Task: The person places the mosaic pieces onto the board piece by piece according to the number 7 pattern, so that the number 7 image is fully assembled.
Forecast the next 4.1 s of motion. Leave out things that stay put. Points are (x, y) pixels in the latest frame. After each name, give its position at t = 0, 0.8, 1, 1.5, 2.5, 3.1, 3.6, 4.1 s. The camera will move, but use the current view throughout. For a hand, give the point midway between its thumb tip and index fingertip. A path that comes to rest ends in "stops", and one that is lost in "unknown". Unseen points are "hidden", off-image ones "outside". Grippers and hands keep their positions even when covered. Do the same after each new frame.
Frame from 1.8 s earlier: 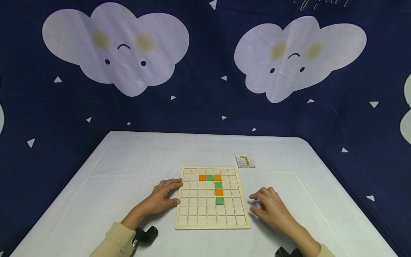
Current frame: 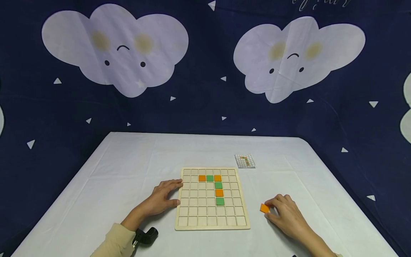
orange square mosaic tile: (265, 208) (265, 208) (265, 208) (260, 206) (240, 203) (230, 207) (225, 209) (222, 210)
right hand: (267, 210) (268, 210) (268, 210) (263, 208) (243, 206) (234, 208) (229, 211) (226, 211)

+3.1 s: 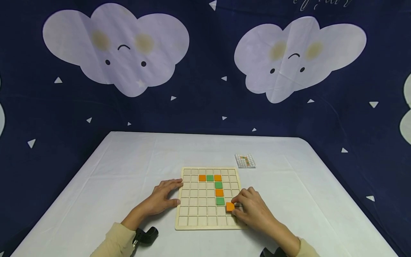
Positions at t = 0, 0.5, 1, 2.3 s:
orange square mosaic tile: (230, 207) (226, 209) (222, 210) (221, 210)

